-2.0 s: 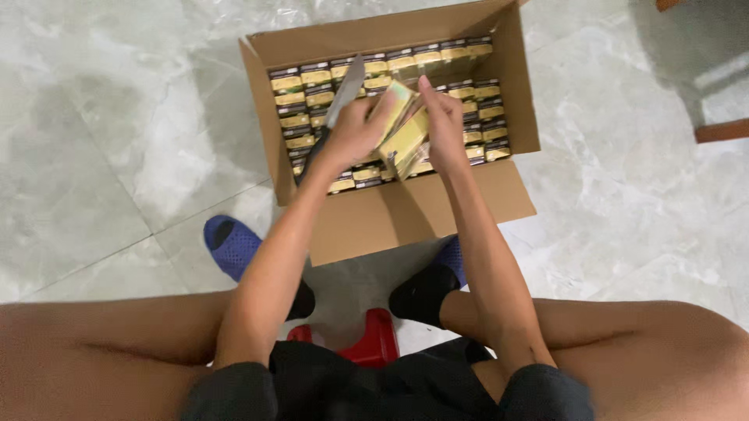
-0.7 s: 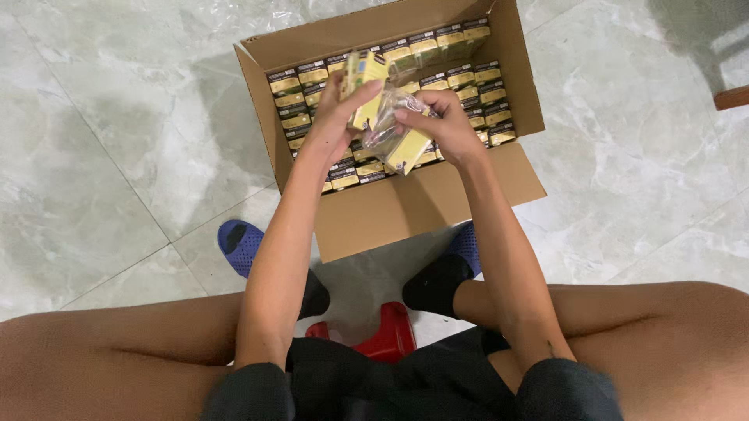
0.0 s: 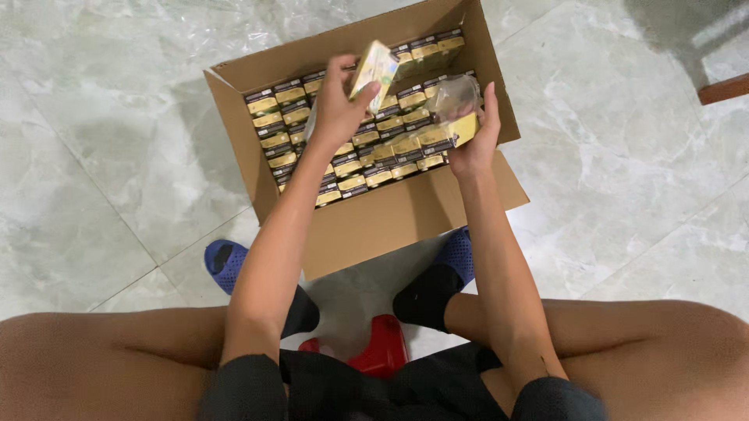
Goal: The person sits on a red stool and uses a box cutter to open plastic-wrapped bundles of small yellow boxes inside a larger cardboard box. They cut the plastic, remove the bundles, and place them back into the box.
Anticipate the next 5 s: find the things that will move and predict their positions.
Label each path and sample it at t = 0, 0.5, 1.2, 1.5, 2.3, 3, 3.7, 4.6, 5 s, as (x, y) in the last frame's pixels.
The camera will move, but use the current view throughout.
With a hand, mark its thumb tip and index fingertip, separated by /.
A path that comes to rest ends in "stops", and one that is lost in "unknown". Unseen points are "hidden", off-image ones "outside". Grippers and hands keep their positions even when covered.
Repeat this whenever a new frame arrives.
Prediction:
knife with black handle: (311, 122) (311, 122) (311, 122) (297, 124) (331, 145) (354, 159) (273, 118) (313, 119) (313, 119)
small yellow drink carton: (373, 76) (400, 69) (357, 97) stops
small yellow drink carton: (459, 129) (454, 125) (400, 78) (360, 98) (353, 109) (353, 115) (354, 119) (332, 151) (344, 139)
small yellow drink carton: (428, 138) (428, 136) (391, 113) (372, 128) (380, 118) (379, 123) (382, 125) (354, 169) (360, 174)
small yellow drink carton: (400, 147) (400, 145) (387, 147) (388, 154) (408, 122) (405, 131) (408, 131) (375, 178) (373, 189)
clear plastic wrap: (451, 103) (449, 97) (395, 104) (369, 119) (365, 110) (359, 117) (359, 118) (345, 150) (356, 161)
left hand: (381, 81)/(357, 51) (400, 91)/(395, 76) (343, 125)/(322, 116) (324, 170)/(299, 150) (326, 188)/(311, 157) (347, 200)/(343, 154) (272, 140)/(266, 121) (315, 118)/(316, 133) (363, 133)/(333, 133)
right hand: (495, 89)/(461, 103) (491, 88)/(465, 108) (406, 92)/(398, 104) (361, 114)/(388, 92) (375, 150)/(385, 80) (368, 156)/(382, 93) (372, 155)/(386, 99) (349, 135)/(361, 128) (375, 108)/(368, 144)

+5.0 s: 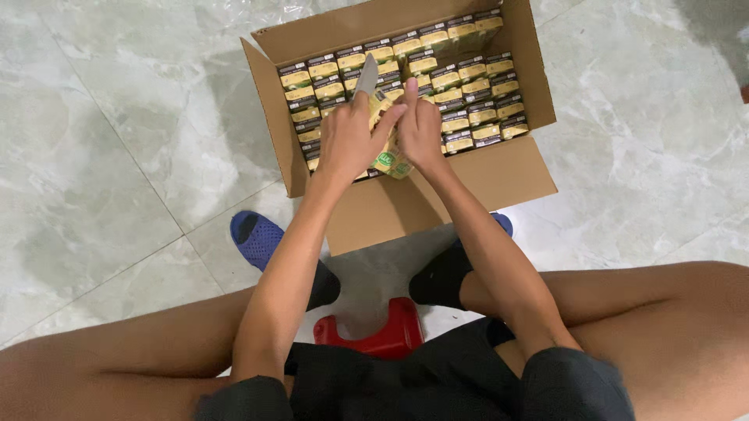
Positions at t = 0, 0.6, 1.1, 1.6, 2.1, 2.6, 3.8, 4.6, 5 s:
small yellow drink carton: (377, 115) (377, 113) (379, 117) (360, 103) (374, 103) (360, 102) (470, 26) (438, 63) (437, 59)
small yellow drink carton: (390, 152) (400, 131) (403, 134) (402, 135) (423, 140) (443, 123) (426, 126) (423, 124) (423, 107)
small yellow drink carton: (401, 168) (410, 155) hidden hidden hidden (415, 145) (418, 155) (420, 154) (418, 136)
clear plastic wrap: (387, 138) (394, 130) (397, 129) (392, 113) (409, 118) (415, 107) (434, 103) (427, 104) (422, 91)
left hand: (398, 108)/(366, 108) (350, 69)/(384, 95) (384, 98)/(396, 112) (359, 81)/(366, 91) (365, 76)/(381, 91) (352, 94)/(352, 85) (484, 26)/outside (433, 71)/(441, 49) (371, 118)/(342, 113)
right hand: (411, 84)/(399, 123) (429, 63)/(400, 112) (427, 69)/(405, 115) (417, 79)/(411, 113) (439, 86)/(427, 103) (477, 67)/(459, 103) (465, 90)/(446, 115) (453, 88)/(448, 117) (397, 143)/(451, 118)

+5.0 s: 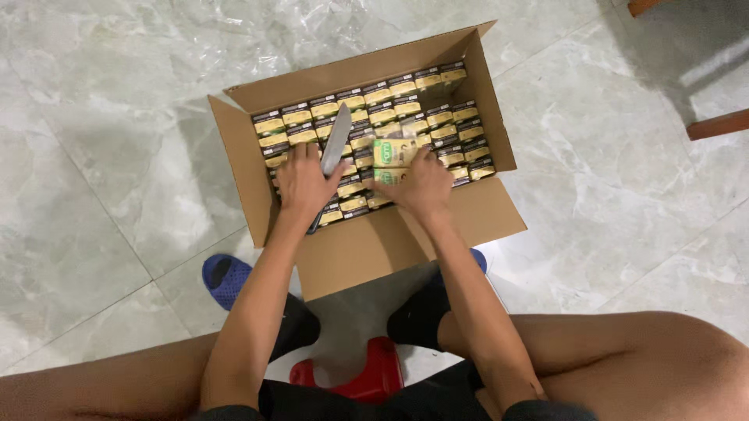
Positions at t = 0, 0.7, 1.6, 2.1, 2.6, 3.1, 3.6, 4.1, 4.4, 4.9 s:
knife with black handle: (331, 154) (343, 184) (372, 195) (322, 222) (336, 180) (333, 164) stops
small yellow drink carton: (396, 152) (368, 143) (367, 144) (366, 142) (366, 145) (374, 150) (357, 163) (365, 178) (371, 165) (362, 169)
small yellow drink carton: (392, 179) (396, 153) (393, 154) (393, 151) (394, 157) (402, 153) (387, 168) (398, 181) (398, 172) (394, 177)
clear plastic wrap: (394, 138) (357, 135) (352, 141) (347, 138) (357, 140) (381, 151) (375, 157) (381, 179) (384, 170) (377, 181)
left hand: (346, 163)/(318, 158) (344, 202)/(339, 191) (364, 226)/(359, 183) (306, 221)/(299, 184) (337, 201)/(331, 171) (377, 157)/(360, 146) (348, 132)/(352, 145) (347, 135)/(361, 174) (344, 128)/(361, 140) (357, 142)/(378, 158)
right hand: (372, 187)/(423, 162) (382, 176)/(405, 126) (379, 185)/(402, 133) (373, 179)/(411, 125) (402, 146)/(415, 162) (403, 144)/(413, 154) (380, 162)/(376, 146) (405, 135)/(388, 155) (419, 125)/(389, 144) (413, 127)/(380, 145)

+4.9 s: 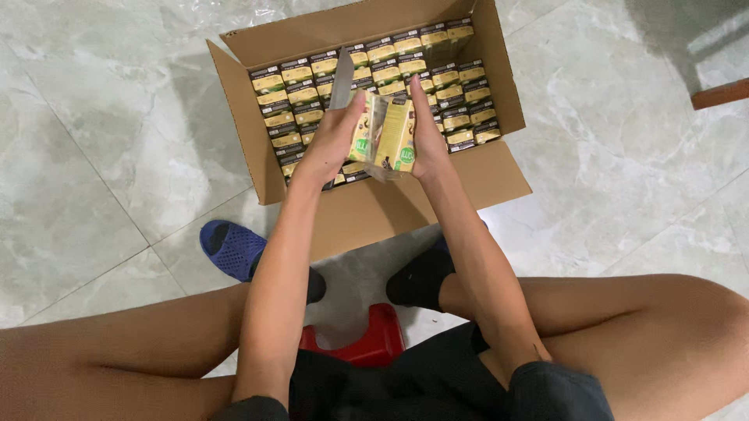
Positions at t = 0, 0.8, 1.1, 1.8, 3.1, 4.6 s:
small yellow drink carton: (364, 127) (365, 124) (358, 131) (349, 100) (451, 58) (438, 57)
clear plastic wrap: (379, 140) (382, 136) (382, 139) (382, 145) (399, 159) (385, 109)
left hand: (359, 97)/(380, 117) (354, 91)/(374, 107) (340, 94)/(367, 106) (349, 104)/(341, 93) (454, 64)/(459, 38) (368, 113)/(370, 108)
right hand: (417, 81)/(382, 102) (418, 82)/(379, 95) (424, 84)/(381, 102) (389, 106)/(402, 115) (394, 124)/(405, 112) (375, 114)/(378, 102)

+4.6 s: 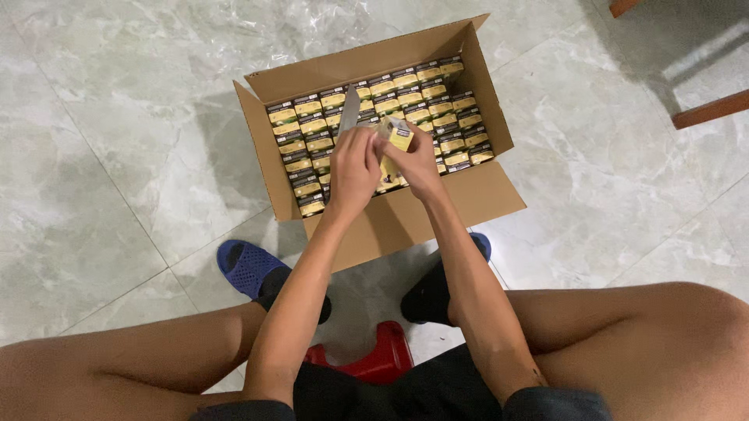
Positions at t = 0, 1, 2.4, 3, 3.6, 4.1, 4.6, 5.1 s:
small yellow drink carton: (396, 150) (412, 132) (411, 150) (391, 145) (400, 167) (396, 133) (415, 141) (412, 135)
clear plastic wrap: (387, 136) (393, 130) (387, 143) (382, 136) (388, 140) (383, 154) (391, 145) (357, 143)
left hand: (372, 139)/(374, 135) (384, 139)/(378, 141) (394, 150)/(382, 154) (368, 132)/(364, 128) (369, 133)/(377, 138) (378, 131)/(383, 137) (403, 144)/(399, 133) (326, 125)/(334, 127)
right hand: (379, 140)/(381, 130) (406, 112)/(402, 111) (399, 131)/(393, 138) (380, 153)/(378, 144) (390, 165)/(384, 156) (407, 127)/(404, 125) (407, 127)/(400, 139) (440, 116)/(396, 115)

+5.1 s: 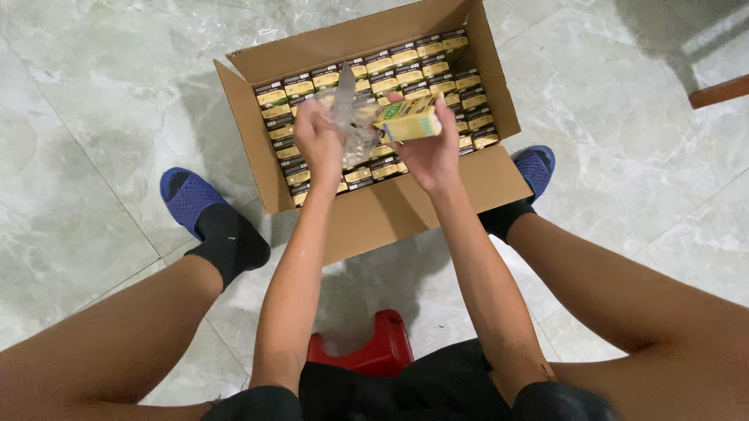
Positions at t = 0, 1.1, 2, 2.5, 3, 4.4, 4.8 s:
small yellow drink carton: (411, 118) (434, 65) (445, 73) hidden hidden hidden hidden
clear plastic wrap: (351, 126) (376, 121) stops
wrapped four-pack of yellow cartons: hidden (434, 46) (434, 46) (415, 59) (421, 52) (402, 123) (404, 132)
left hand: (318, 107)/(327, 109) (428, 76)/(421, 45) (447, 85)/(457, 68) (378, 71)/(373, 61) (383, 70)/(388, 66) (352, 122)/(344, 120) (340, 178)/(320, 141)
right hand: (442, 97)/(393, 95) (435, 117)/(447, 105) (412, 141)/(451, 110) (414, 140)/(451, 108) (416, 140)/(454, 108) (398, 154)/(439, 100) (424, 136)/(445, 120)

